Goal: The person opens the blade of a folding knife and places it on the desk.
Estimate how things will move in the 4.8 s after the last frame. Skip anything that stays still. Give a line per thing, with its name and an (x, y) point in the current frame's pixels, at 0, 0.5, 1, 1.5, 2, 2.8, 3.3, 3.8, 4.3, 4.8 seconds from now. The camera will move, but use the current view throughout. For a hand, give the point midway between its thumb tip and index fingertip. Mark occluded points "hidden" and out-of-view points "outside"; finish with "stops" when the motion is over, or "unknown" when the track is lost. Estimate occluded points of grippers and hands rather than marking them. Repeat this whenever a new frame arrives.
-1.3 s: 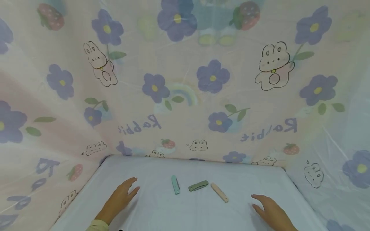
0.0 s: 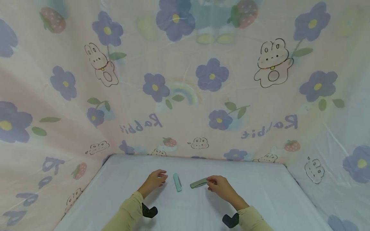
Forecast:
mint blue folding knife: (177, 182) (177, 182) (177, 182) (180, 182) (181, 181) (183, 173) (191, 177) (199, 185) (199, 194) (201, 196)
left hand: (168, 176) (174, 175) (176, 176) (180, 178) (182, 177) (184, 168) (193, 171) (201, 180) (201, 189) (202, 190)
right hand: (209, 183) (194, 181) (186, 180) (184, 180) (183, 181) (188, 169) (195, 174) (203, 184) (203, 193) (204, 194)

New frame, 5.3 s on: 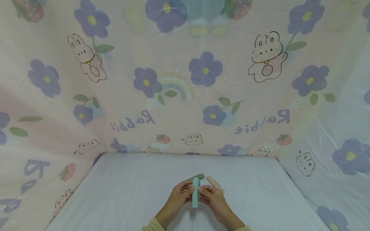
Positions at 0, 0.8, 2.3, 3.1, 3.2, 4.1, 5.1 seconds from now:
left hand: (196, 186) (198, 193) (196, 194) (193, 190) (193, 190) (190, 188) (187, 189)
right hand: (200, 190) (200, 193) (204, 196) (207, 196) (208, 196) (210, 196) (212, 196)

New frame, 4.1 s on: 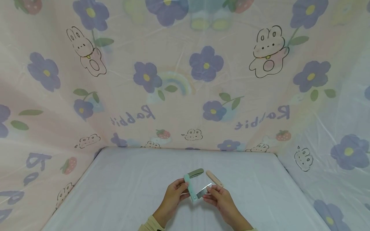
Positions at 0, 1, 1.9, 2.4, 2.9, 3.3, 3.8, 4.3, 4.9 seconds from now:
mint blue folding knife: (192, 190) (191, 189) (188, 189) (187, 186) (187, 187) (189, 185) (189, 182) stops
left hand: (190, 182) (187, 183) (181, 184) stops
right hand: (209, 190) (211, 191) (209, 192) (207, 192) (207, 192) (209, 189) (208, 185) (206, 183) (205, 182)

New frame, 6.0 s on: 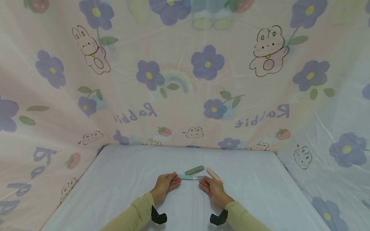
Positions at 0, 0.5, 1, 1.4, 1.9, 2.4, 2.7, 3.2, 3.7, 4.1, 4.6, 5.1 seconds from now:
olive green folding knife: (194, 171) (194, 171) (194, 171) (194, 171) (194, 171) (195, 169) (195, 168) (195, 166) (195, 162) (198, 160) (199, 166) (198, 175)
left hand: (178, 176) (179, 167) (185, 161) (190, 162) (195, 165) (197, 166) (197, 166) (198, 163) (198, 159) (199, 156) (200, 161) (200, 169)
right hand: (207, 179) (209, 173) (207, 170) (206, 170) (206, 170) (205, 170) (204, 170) (204, 166) (203, 163) (204, 160) (205, 163) (204, 172)

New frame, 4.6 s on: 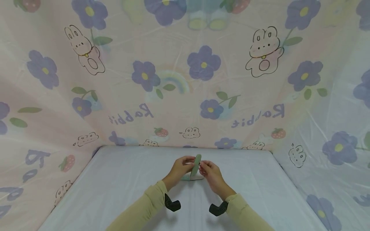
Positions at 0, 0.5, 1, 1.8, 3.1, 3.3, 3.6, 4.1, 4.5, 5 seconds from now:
olive green folding knife: (196, 166) (195, 176) (192, 187) (192, 197) (191, 196) (190, 196) (189, 194) (186, 192) (185, 189) (184, 186)
left hand: (197, 162) (196, 170) (194, 181) (193, 192) (191, 190) (189, 189) (187, 189) (183, 187) (180, 186) (177, 185)
right hand: (202, 163) (200, 172) (196, 183) (195, 192) (200, 193) (201, 193) (203, 193) stops

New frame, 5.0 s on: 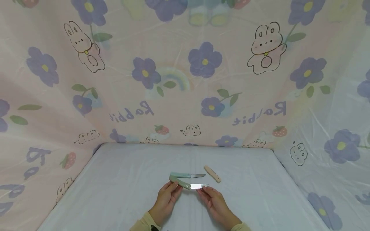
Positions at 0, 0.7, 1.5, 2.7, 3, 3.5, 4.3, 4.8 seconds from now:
left hand: (178, 183) (176, 182) (176, 183) (176, 186) (176, 187) (176, 187) (176, 186) (181, 170)
right hand: (205, 189) (204, 188) (207, 185) (205, 187) (203, 188) (204, 188) (205, 187) (217, 174)

